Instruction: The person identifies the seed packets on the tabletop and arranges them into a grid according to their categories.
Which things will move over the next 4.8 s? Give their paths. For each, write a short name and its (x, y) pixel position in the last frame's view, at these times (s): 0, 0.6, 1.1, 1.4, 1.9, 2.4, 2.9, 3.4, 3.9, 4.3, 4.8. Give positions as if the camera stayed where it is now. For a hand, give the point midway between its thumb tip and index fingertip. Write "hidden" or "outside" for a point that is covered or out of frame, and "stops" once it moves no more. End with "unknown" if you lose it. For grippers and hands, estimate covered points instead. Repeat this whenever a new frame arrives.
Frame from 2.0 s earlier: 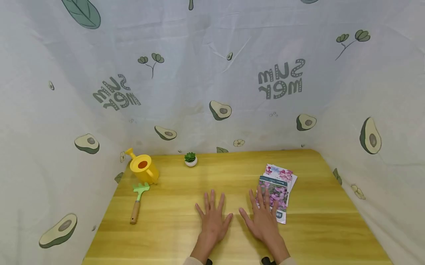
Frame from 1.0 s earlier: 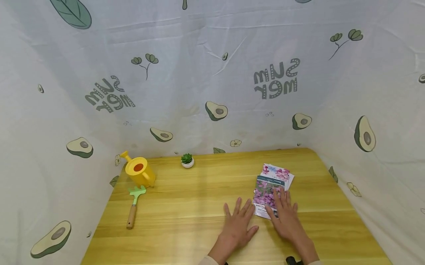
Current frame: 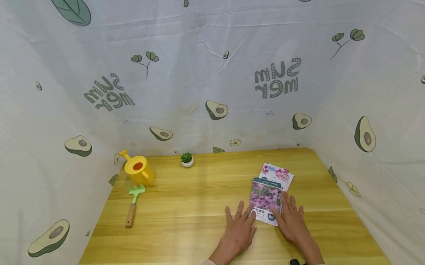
purple-flower seed packet: (265, 201) (262, 202) (259, 205) (253, 207) (253, 207) (248, 209) (244, 210) (239, 212) (234, 213) (230, 214) (226, 215)
left hand: (264, 222) (266, 219) (267, 222) (265, 224) (267, 220) (263, 225) (259, 227) (255, 228) (250, 228) (247, 229) (242, 230)

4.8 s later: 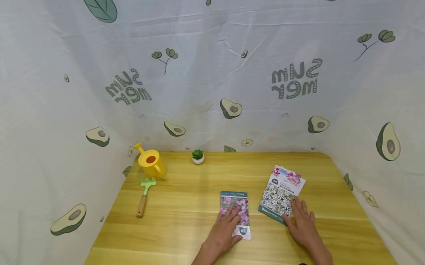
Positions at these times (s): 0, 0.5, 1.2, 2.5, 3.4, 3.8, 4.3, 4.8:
purple-flower seed packet: (234, 214) (232, 215) (225, 216) (215, 215) stops
white-flower seed packet: (278, 199) (278, 199) (278, 199) (278, 199) (272, 195) (271, 196) stops
left hand: (250, 230) (247, 231) (241, 232) (230, 233) stops
right hand: (296, 208) (296, 208) (296, 208) (296, 208) (282, 205) (281, 206) (278, 206) (275, 207)

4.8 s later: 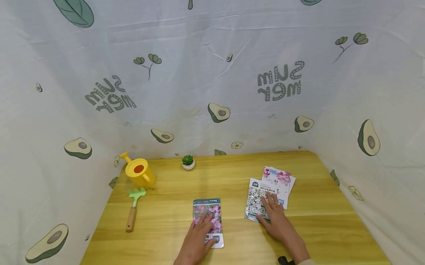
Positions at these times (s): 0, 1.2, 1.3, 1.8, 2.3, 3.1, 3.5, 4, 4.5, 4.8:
white-flower seed packet: (262, 201) (252, 204) (252, 204) (249, 206) (248, 208) (246, 210) (245, 212) (243, 214) (242, 217) (241, 218)
right hand: (268, 208) (259, 211) (258, 212) (256, 213) (254, 215) (252, 218) (251, 221) (250, 222) (248, 225) (247, 227)

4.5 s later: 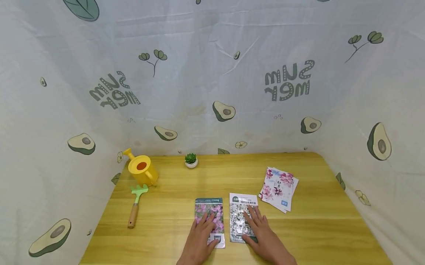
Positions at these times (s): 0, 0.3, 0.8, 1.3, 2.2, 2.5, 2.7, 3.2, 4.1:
right hand: (251, 226) (249, 228) (249, 230) (249, 230) (249, 231) (260, 221) (277, 212) (295, 207) (295, 207)

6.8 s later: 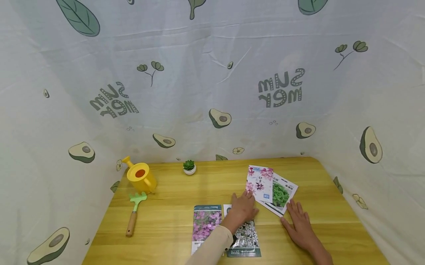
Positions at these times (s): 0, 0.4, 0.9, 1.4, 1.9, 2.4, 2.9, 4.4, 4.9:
pink blossom seed packet: (260, 183) (255, 182) (250, 180) (243, 180) (240, 180) (236, 180) (231, 180) (216, 181) (214, 181)
left hand: (265, 204) (261, 202) (257, 202) (250, 201) (246, 202) (242, 202) (238, 202) (222, 202) (220, 204)

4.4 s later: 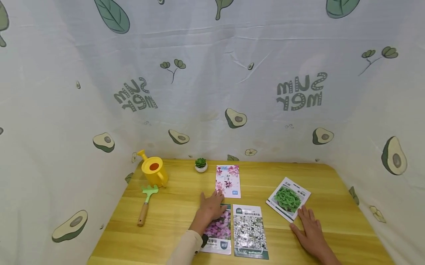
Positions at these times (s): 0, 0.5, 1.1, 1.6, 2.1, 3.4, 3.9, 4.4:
green vegetable seed packet: (288, 199) (288, 199) (288, 199) (288, 199) (288, 198) (281, 191) (276, 190) (269, 187)
left hand: (233, 202) (230, 204) (228, 204) stops
right hand: (304, 218) (304, 217) (303, 217) (304, 217) (302, 215) (298, 205) (293, 201) (287, 199)

